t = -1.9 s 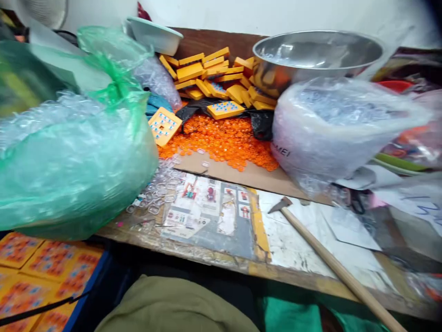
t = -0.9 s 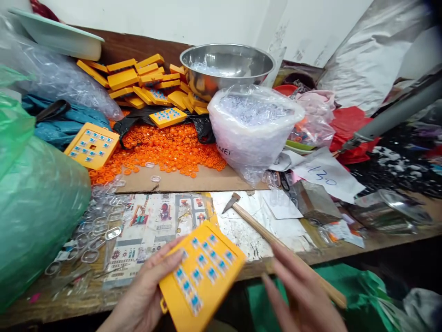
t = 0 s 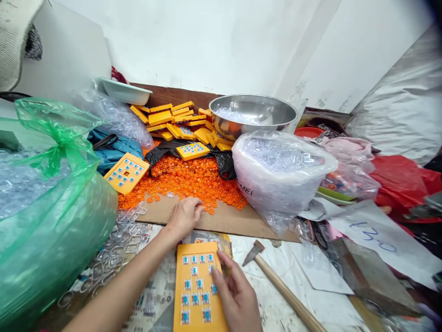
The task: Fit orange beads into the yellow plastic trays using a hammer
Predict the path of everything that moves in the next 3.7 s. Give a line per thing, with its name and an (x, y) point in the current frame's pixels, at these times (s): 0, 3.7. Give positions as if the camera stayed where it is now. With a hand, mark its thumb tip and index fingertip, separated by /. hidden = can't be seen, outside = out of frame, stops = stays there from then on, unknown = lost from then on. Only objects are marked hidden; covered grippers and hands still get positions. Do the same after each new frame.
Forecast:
yellow plastic tray: (198, 289) (188, 281)
stainless steel bowl: (253, 118) (383, 236)
left hand: (204, 211)/(205, 212) (275, 322)/(270, 301)

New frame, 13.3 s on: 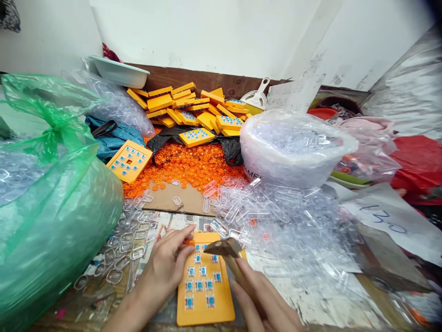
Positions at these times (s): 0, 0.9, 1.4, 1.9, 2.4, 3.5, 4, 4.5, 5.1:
wooden-handled hammer: hidden (228, 261) (240, 265) (252, 270) (242, 265) (238, 263) (252, 266) (251, 268) (237, 263)
left hand: (188, 243)/(194, 225) (184, 244)/(186, 217) (189, 190)/(194, 192) (193, 237)/(204, 218) (194, 243)/(196, 214) (193, 245)/(196, 214) (191, 202)/(196, 196) (198, 195)/(203, 194) (204, 246)/(209, 220)

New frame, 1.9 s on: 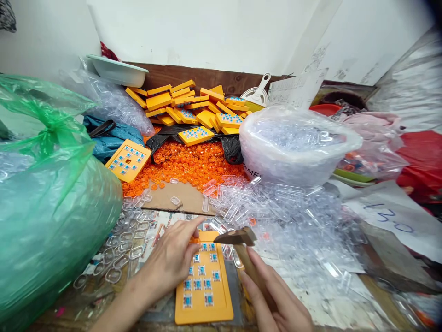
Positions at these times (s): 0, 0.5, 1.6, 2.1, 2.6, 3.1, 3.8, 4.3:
wooden-handled hammer: (251, 270) (241, 266) (236, 264) (252, 267) (251, 268) (236, 263) (259, 273) hidden
left hand: (192, 237)/(203, 217) (193, 242)/(195, 214) (192, 245)/(195, 213) (190, 201)/(196, 195) (198, 194)/(203, 193) (203, 245)/(208, 219) (193, 189)/(197, 190) (207, 227)/(213, 215)
right hand: (248, 277)/(242, 249) (239, 273)/(232, 246) (240, 276)/(227, 247) (245, 266)/(245, 248) (247, 271)/(245, 251) (245, 278)/(234, 248) (256, 272)/(253, 254) unknown

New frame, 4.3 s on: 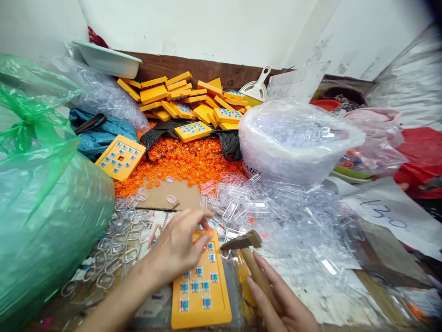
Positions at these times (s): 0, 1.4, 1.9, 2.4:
orange bead: (209, 231) (211, 246) stops
orange bead: hidden (206, 222) (212, 258) (212, 256)
left hand: (205, 228)/(211, 215) (201, 222)/(210, 209) (207, 257)/(218, 232) (192, 193)/(199, 194)

